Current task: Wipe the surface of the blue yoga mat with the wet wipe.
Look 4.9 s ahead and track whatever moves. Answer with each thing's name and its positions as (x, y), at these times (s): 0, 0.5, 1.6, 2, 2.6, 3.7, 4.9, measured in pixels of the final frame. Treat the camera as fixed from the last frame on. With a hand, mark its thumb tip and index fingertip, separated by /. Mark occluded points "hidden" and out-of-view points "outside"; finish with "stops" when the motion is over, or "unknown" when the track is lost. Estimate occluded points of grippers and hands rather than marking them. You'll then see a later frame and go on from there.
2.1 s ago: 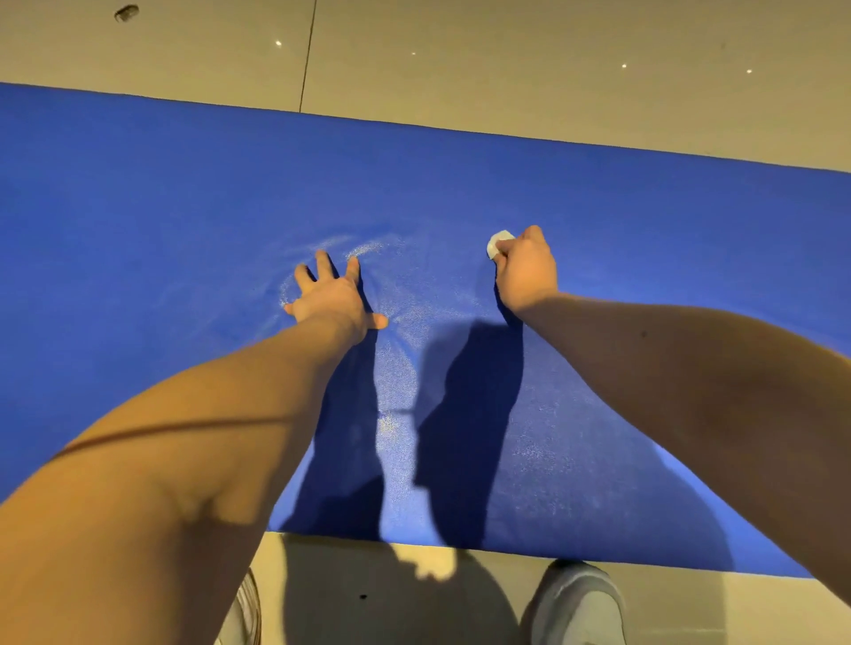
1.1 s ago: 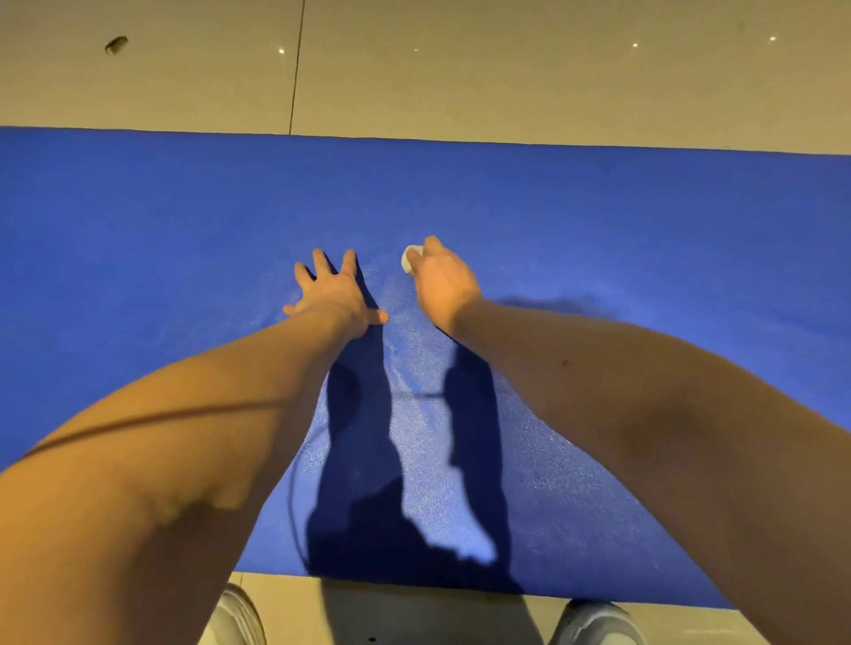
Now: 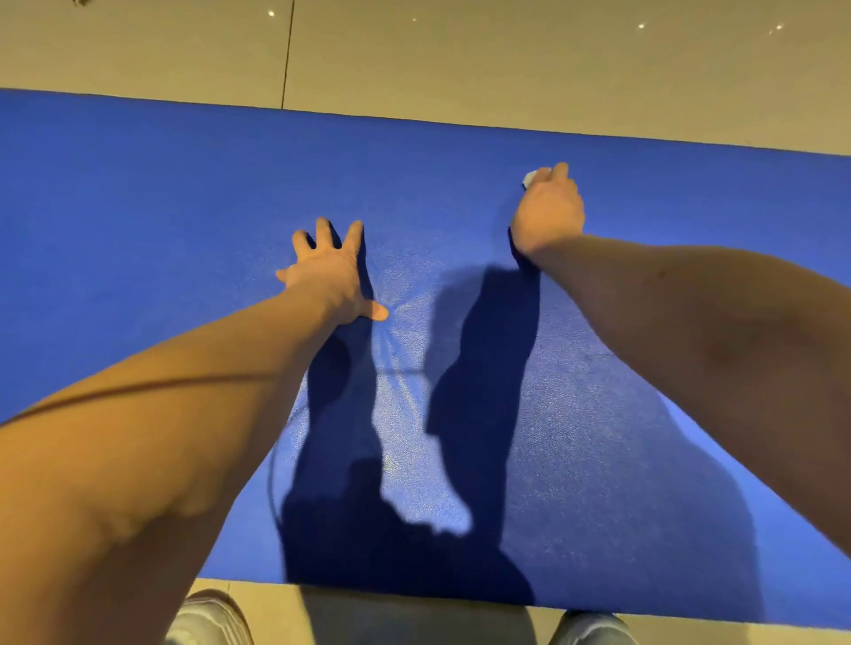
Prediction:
crumpled white wet wipe: (531, 178) (416, 201) (485, 128) (400, 130) (429, 128) (429, 265) (418, 537)
left hand: (387, 322)/(355, 225) (390, 322)/(358, 222) (387, 318)/(355, 221) (389, 321)/(357, 221) (389, 317)/(357, 219) (371, 334)/(334, 267) (316, 552)/(274, 468)
right hand: (535, 204)/(546, 176) (439, 229)/(425, 206) (486, 143)/(485, 138) (428, 158)/(414, 140) (429, 159)/(421, 150) (437, 280)/(433, 280) (429, 549)/(427, 546)

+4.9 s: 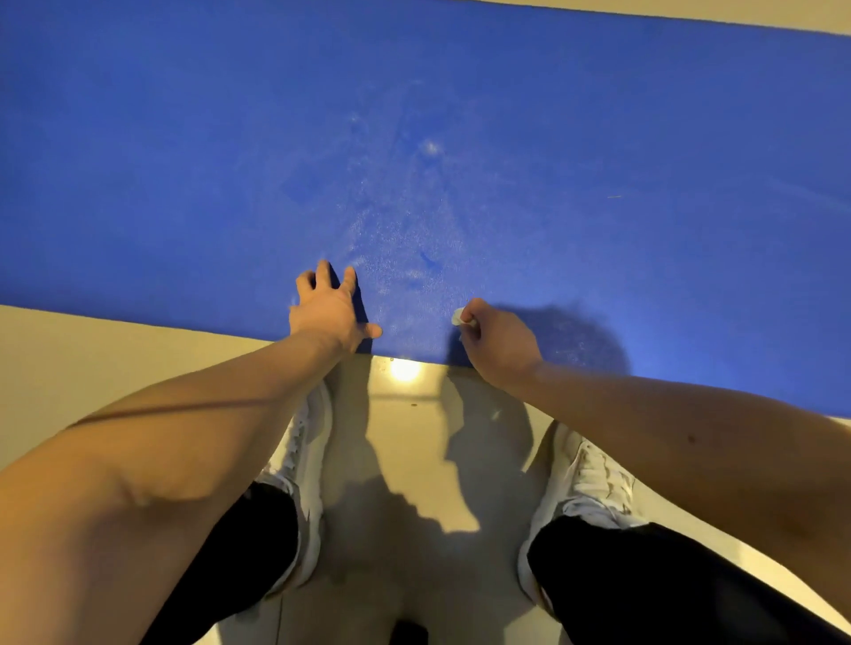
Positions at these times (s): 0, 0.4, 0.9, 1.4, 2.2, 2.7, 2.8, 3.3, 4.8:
crumpled white wet wipe: (460, 317) (464, 316) (376, 317) (422, 322) (418, 295) (445, 318) (414, 316) (437, 322) (471, 276)
left hand: (380, 329)/(347, 267) (381, 326)/(349, 265) (337, 328)/(317, 285) (336, 341)/(315, 315) (302, 332)/(293, 325) (331, 322)/(304, 276) (330, 323)/(306, 277) (329, 326)/(302, 283) (345, 331)/(317, 274)
right hand: (469, 325)/(467, 325) (487, 349)/(471, 344) (388, 344)/(377, 333) (428, 340)/(432, 327) (442, 305)/(439, 310) (449, 336)/(449, 333) (420, 331)/(418, 338) (436, 336)/(448, 346) (483, 314)/(468, 290)

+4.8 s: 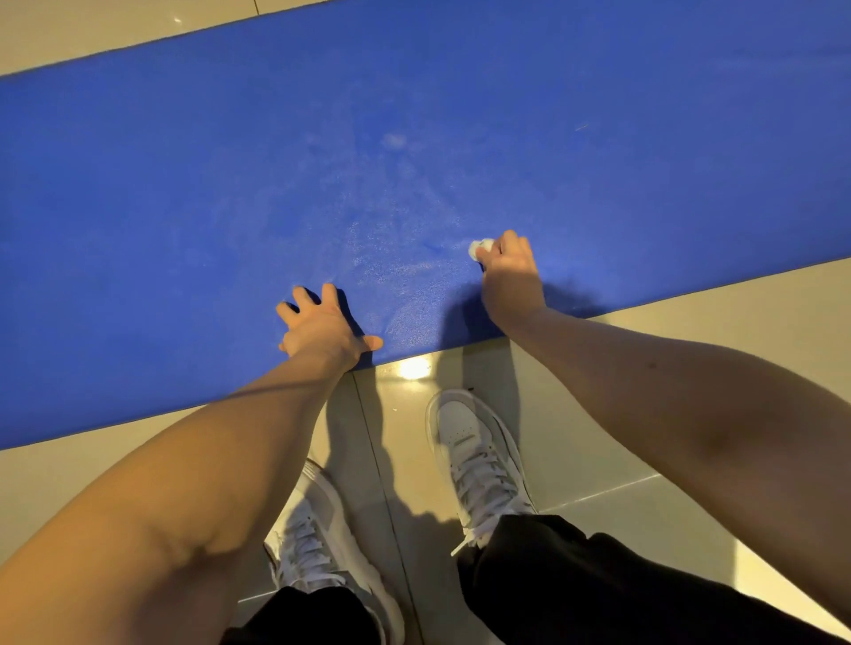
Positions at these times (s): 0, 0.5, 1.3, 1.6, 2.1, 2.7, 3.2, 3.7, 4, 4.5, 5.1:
crumpled white wet wipe: (480, 249) (388, 282) (372, 272) (467, 209) (372, 255) (376, 224) (448, 175) (363, 222) (427, 164) (408, 156) (339, 186)
left hand: (379, 346)/(331, 301) (378, 322)/(326, 283) (372, 310)/(320, 259) (374, 309)/(320, 262) (370, 296)/(322, 258) (362, 282)/(317, 229) (362, 283)/(315, 233) (362, 282)/(314, 232) (357, 254)/(309, 220) (350, 250)/(306, 175) (352, 251)/(308, 178)
right hand: (505, 281)/(482, 264) (410, 302)/(399, 286) (410, 287)/(388, 279) (483, 224)/(476, 226) (413, 272)/(394, 266) (387, 238)/(379, 234) (459, 184)/(455, 173) (415, 241)/(397, 241) (444, 177)/(440, 168) (433, 160)/(425, 152) (381, 202)/(360, 199)

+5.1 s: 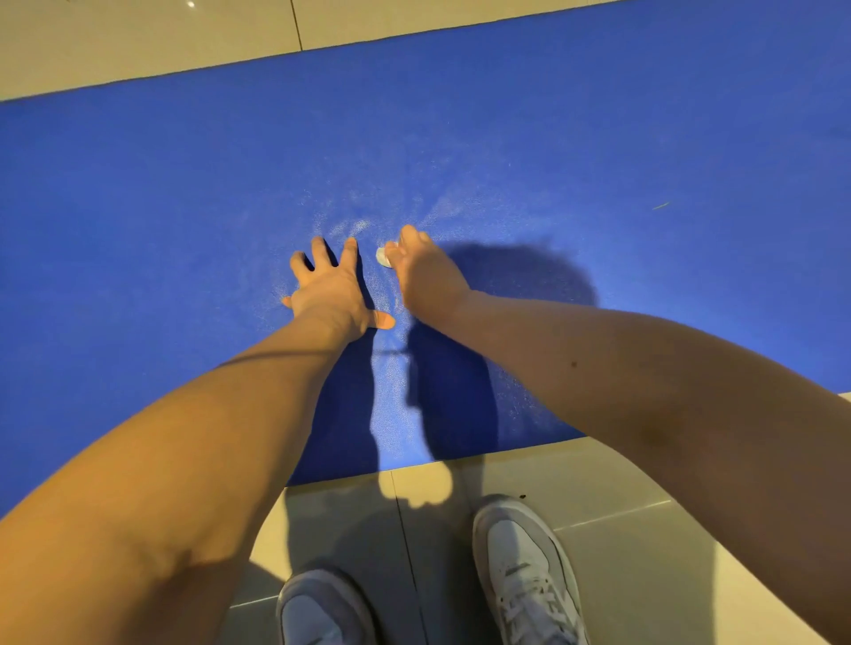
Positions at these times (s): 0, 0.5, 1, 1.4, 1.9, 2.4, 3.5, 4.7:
crumpled white wet wipe: (384, 255) (428, 210) (421, 213) (452, 191) (388, 199) (460, 146) (363, 155) (360, 78)
left hand: (395, 329)/(349, 242) (395, 327)/(350, 242) (388, 301)/(341, 246) (365, 268)/(316, 228) (364, 265)/(310, 196) (363, 266)/(310, 198) (361, 234)/(313, 166) (363, 234)/(315, 175)
right hand: (430, 276)/(407, 270) (447, 242)/(428, 238) (423, 207)/(436, 224) (485, 176)/(472, 175) (419, 222)/(402, 219) (466, 170)/(465, 168) (380, 163)/(373, 155) (379, 112)/(363, 106)

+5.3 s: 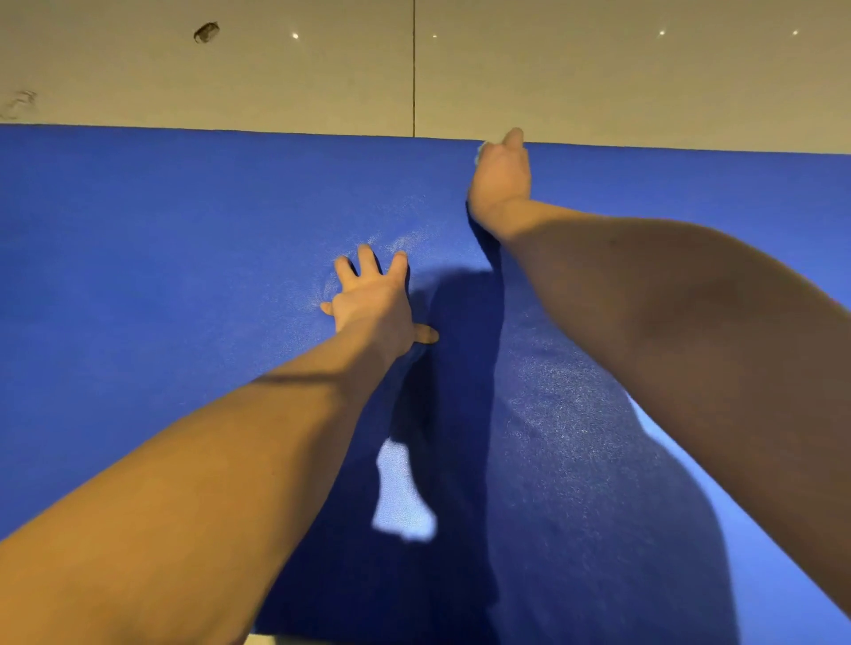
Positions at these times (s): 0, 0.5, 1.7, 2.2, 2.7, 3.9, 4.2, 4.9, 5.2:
crumpled white wet wipe: (481, 152) (522, 146) (393, 146) (421, 152) (447, 158) (365, 247) (480, 230) (434, 267) (421, 279)
left hand: (438, 344)/(399, 265) (437, 343)/(399, 264) (365, 317)/(301, 253) (366, 317)/(301, 252) (365, 318)/(301, 252) (368, 319)/(300, 250) (349, 326)/(301, 260) (349, 388)/(294, 305) (350, 388)/(297, 304)
right hand: (500, 169)/(488, 156) (530, 159)/(523, 154) (392, 177)/(390, 170) (450, 164)/(432, 160) (469, 190)/(462, 172) (372, 266)/(365, 257) (492, 263)/(476, 251) (455, 299)/(442, 278) (425, 311)/(422, 287)

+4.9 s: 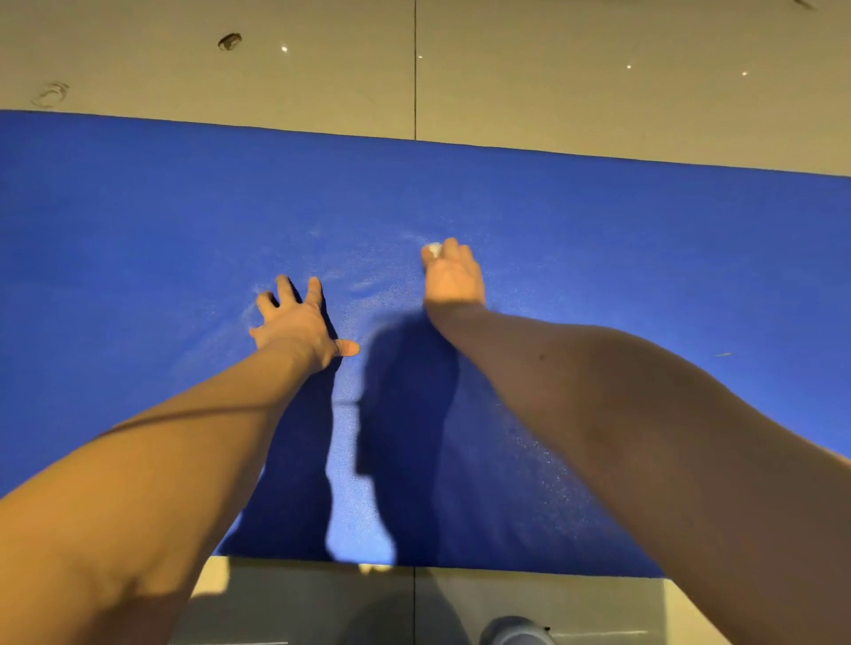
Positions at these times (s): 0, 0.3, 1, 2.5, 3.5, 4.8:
crumpled white wet wipe: (435, 249) (423, 259) (439, 266) (377, 336) (368, 381) (411, 405)
left hand: (360, 350)/(313, 279) (361, 351)/(315, 278) (359, 348)/(310, 279) (338, 409)/(295, 345) (336, 436)/(293, 363) (340, 503)/(286, 423)
right hand: (452, 275)/(441, 258) (427, 286)/(424, 266) (428, 305)/(424, 284) (380, 367)/(375, 343) (383, 393)/(376, 381) (405, 439)/(395, 431)

